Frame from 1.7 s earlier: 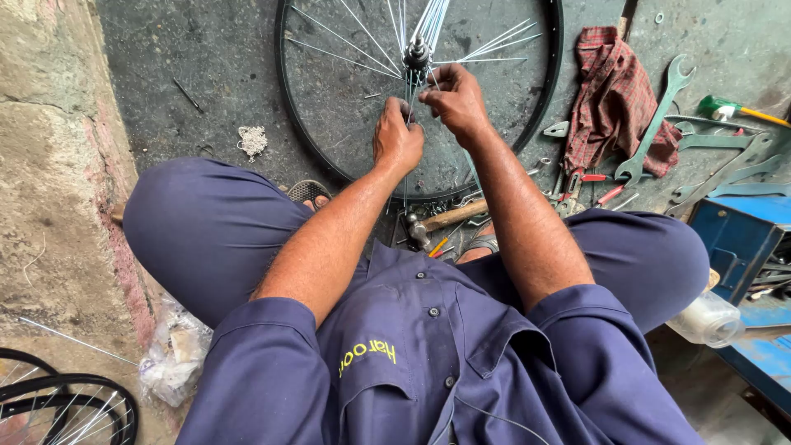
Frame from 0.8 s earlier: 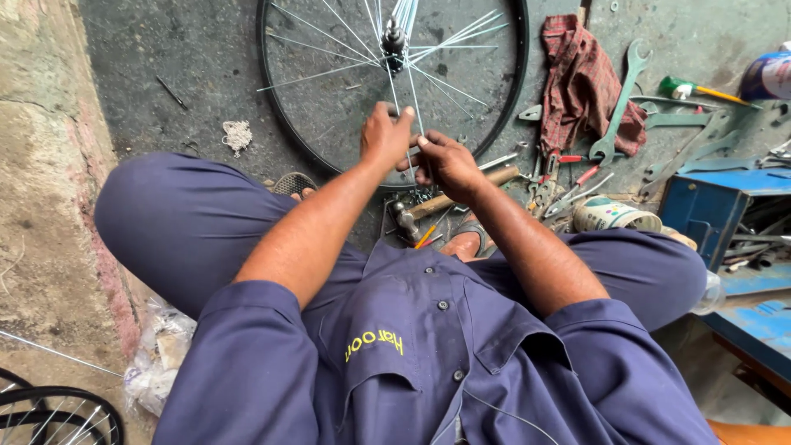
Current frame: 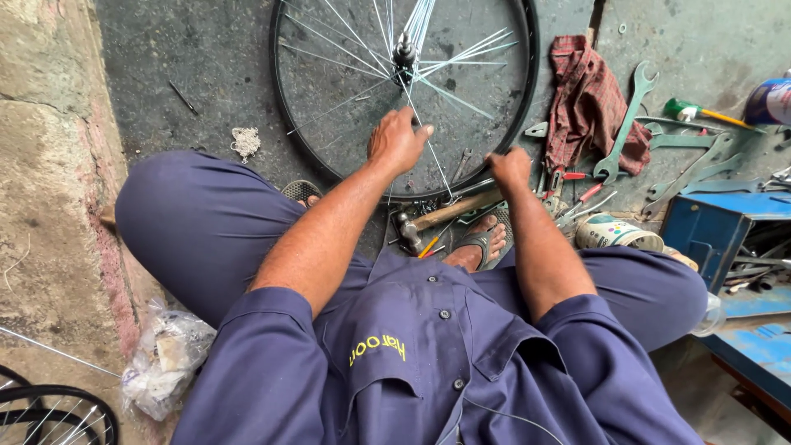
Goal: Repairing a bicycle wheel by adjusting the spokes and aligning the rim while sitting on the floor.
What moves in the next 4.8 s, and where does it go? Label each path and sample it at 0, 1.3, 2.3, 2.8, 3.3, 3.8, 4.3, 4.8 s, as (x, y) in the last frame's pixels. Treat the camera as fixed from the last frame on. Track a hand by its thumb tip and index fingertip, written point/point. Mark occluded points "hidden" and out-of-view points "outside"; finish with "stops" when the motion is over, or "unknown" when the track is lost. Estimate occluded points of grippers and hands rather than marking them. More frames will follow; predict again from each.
black bicycle rim: (404, 68) (466, 105) (485, 125) (467, 114) (458, 121) (455, 136) stops
wheel hub with silver spokes: (404, 59) (406, 92) hidden hidden hidden hidden hidden hidden
left hand: (430, 129)/(411, 124) (441, 129)/(415, 118) (436, 129)/(416, 110) (440, 134)/(415, 118) (437, 131)/(416, 106) (436, 133)/(417, 112) stops
right hand: (489, 155)/(503, 157) (577, 109)/(560, 123) (616, 116)/(610, 103) (601, 91)/(592, 78) (584, 80)/(584, 82) (582, 93)/(584, 107) stops

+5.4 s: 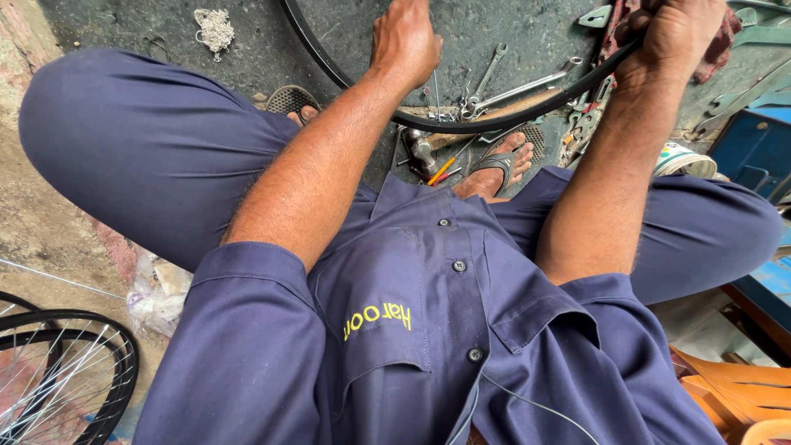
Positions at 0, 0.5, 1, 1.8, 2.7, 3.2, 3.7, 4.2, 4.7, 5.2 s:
black bicycle rim: (476, 31) (469, 17) (447, 1) outside outside outside outside outside outside outside
left hand: (433, 37)/(421, 5) (435, 37)/(417, 2) (407, 52)/(466, 2) (431, 38)/(467, 7) (433, 38)/(469, 9) (431, 40)/(468, 7) (435, 40)/(469, 9) (431, 40)/(469, 8) (434, 37)/(470, 7) (435, 29)/outside

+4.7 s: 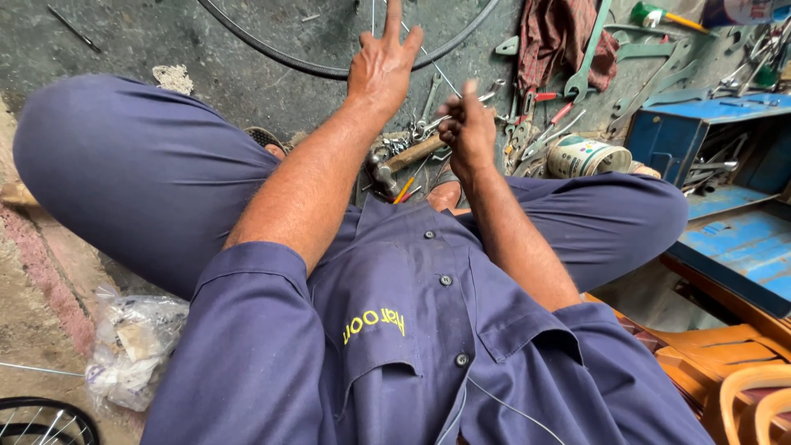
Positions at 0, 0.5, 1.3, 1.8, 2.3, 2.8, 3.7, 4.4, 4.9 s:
black bicycle rim: (349, 10) (368, 15) outside outside outside outside outside outside outside
handful of silver spoke nipples: hidden hidden hidden (404, 126) (404, 126) (412, 126) (428, 128) (446, 135) (439, 139)
left hand: (386, 59)/(413, 30) (386, 50)/(405, 6) (419, 63)/(403, 51) (418, 67)/(400, 50) (422, 61)/(402, 44) (421, 65)/(401, 48) (427, 69)/(407, 51) (424, 78)/(402, 59) (423, 81)/(403, 59)
right hand: (472, 83)/(455, 106) (495, 64)/(474, 90) (422, 125)/(413, 114) (434, 142)/(432, 135) (426, 132)/(423, 114) (408, 145)/(403, 119) (433, 118)/(430, 109) (458, 118)/(443, 114) (443, 126)/(452, 125)

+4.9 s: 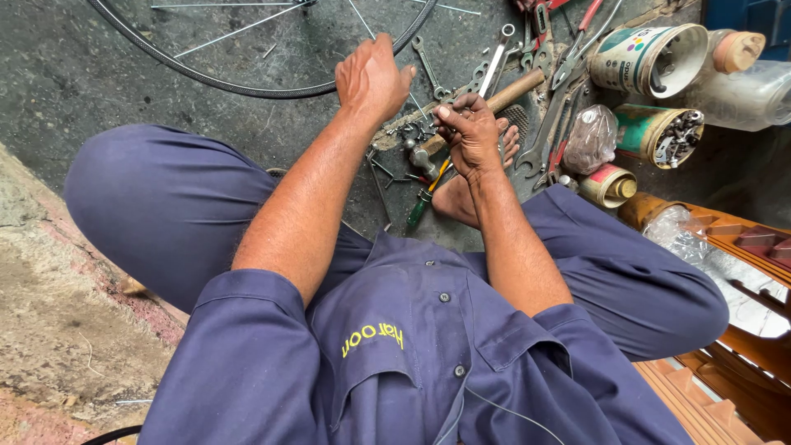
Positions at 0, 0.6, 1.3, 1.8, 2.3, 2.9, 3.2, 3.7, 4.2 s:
black bicycle rim: (266, 15) (264, 20) (265, 25) (266, 27) (267, 24) (264, 15) (262, 14) outside outside
wheel hub with silver spokes: (304, 1) hidden hidden hidden hidden hidden hidden outside outside
handful of silver spoke nipples: (446, 122) (435, 127) (431, 130) (433, 137) (434, 138) (431, 134) (432, 133) (416, 111) hidden
left hand: (411, 71)/(384, 56) (412, 74)/(384, 56) (412, 72)/(385, 54) (412, 71)/(387, 54) (413, 69)/(388, 53) (411, 69)/(384, 52) (411, 65)/(383, 50) (413, 57)/(375, 51) outside
right hand: (445, 109)/(456, 103) (433, 121)/(436, 115) (433, 120)/(436, 112) (440, 106)/(428, 123) (440, 104)/(428, 123) (434, 103)/(427, 121) (438, 99)/(428, 117) (420, 74)/(409, 88) (419, 101)/(424, 113)

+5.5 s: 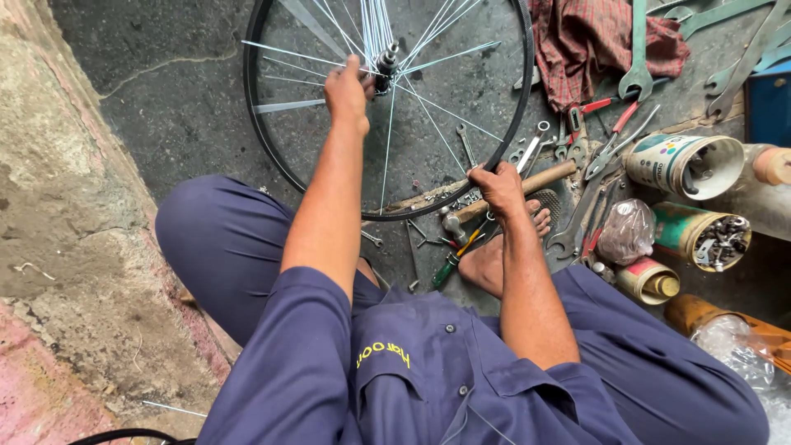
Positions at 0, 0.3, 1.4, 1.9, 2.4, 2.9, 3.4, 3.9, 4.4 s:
black bicycle rim: (388, 80) (388, 81) (392, 83) (393, 82) (387, 82) (382, 86) (355, 87) (355, 101) (363, 100)
wheel hub with silver spokes: (386, 68) (383, 73) (385, 71) (383, 70) (384, 78) (382, 73) (363, 67) (360, 83) (367, 81)
left hand: (357, 57)/(359, 64) (355, 63)/(355, 58) (351, 74)/(355, 64) (340, 65)/(343, 65) (340, 158)/(330, 158) (423, 165)/(422, 167) (442, 162)/(439, 164) (447, 161)/(442, 170) (453, 164)/(443, 167)
right hand: (471, 171)/(474, 175) (473, 171)/(477, 172) (477, 169)/(480, 171) (476, 168)/(480, 171) (467, 167)/(471, 169) (463, 168)/(471, 172) (494, 151)/(495, 146) (470, 169)/(467, 166) (481, 173)/(480, 164)

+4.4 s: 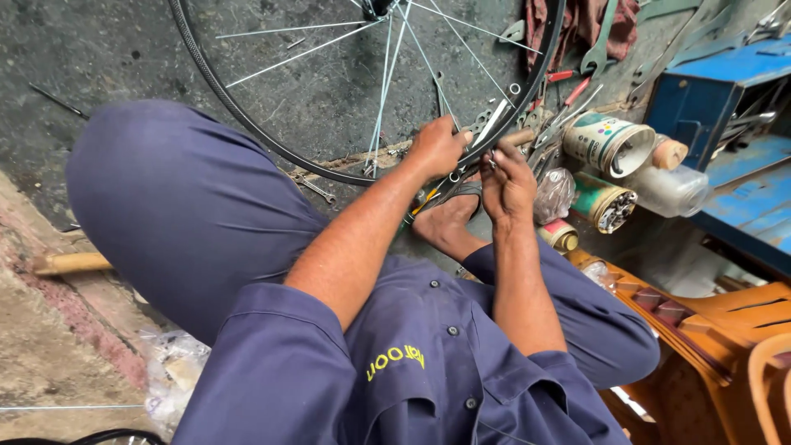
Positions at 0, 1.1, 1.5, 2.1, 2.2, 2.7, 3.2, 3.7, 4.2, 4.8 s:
black bicycle rim: (367, 31) (359, 37) (345, 29) (345, 23) (345, 24) (350, 25) (349, 25) (347, 25) (347, 26) (363, 29)
handful of silver spoke nipples: (491, 158) (484, 170) (481, 167) (477, 154) (476, 154) (474, 160) (477, 163) (479, 163) (474, 163) (486, 156)
left hand: (469, 135)/(452, 134) (475, 123)/(462, 129) (468, 123)/(455, 128) (470, 123)/(459, 125) (471, 123)/(460, 125) (472, 122)/(459, 125) (475, 122)/(461, 125) (474, 119)/(460, 123) (472, 118)/(456, 122) (425, 108)/(403, 81)
right hand: (501, 152)/(499, 141) (490, 151)/(488, 152) (488, 152)/(487, 146) (485, 146)/(487, 141) (485, 146)/(487, 141) (490, 140)/(477, 147) (497, 137)/(478, 148) (491, 139)/(476, 151) (486, 139)/(475, 144) (490, 127)/(485, 134)

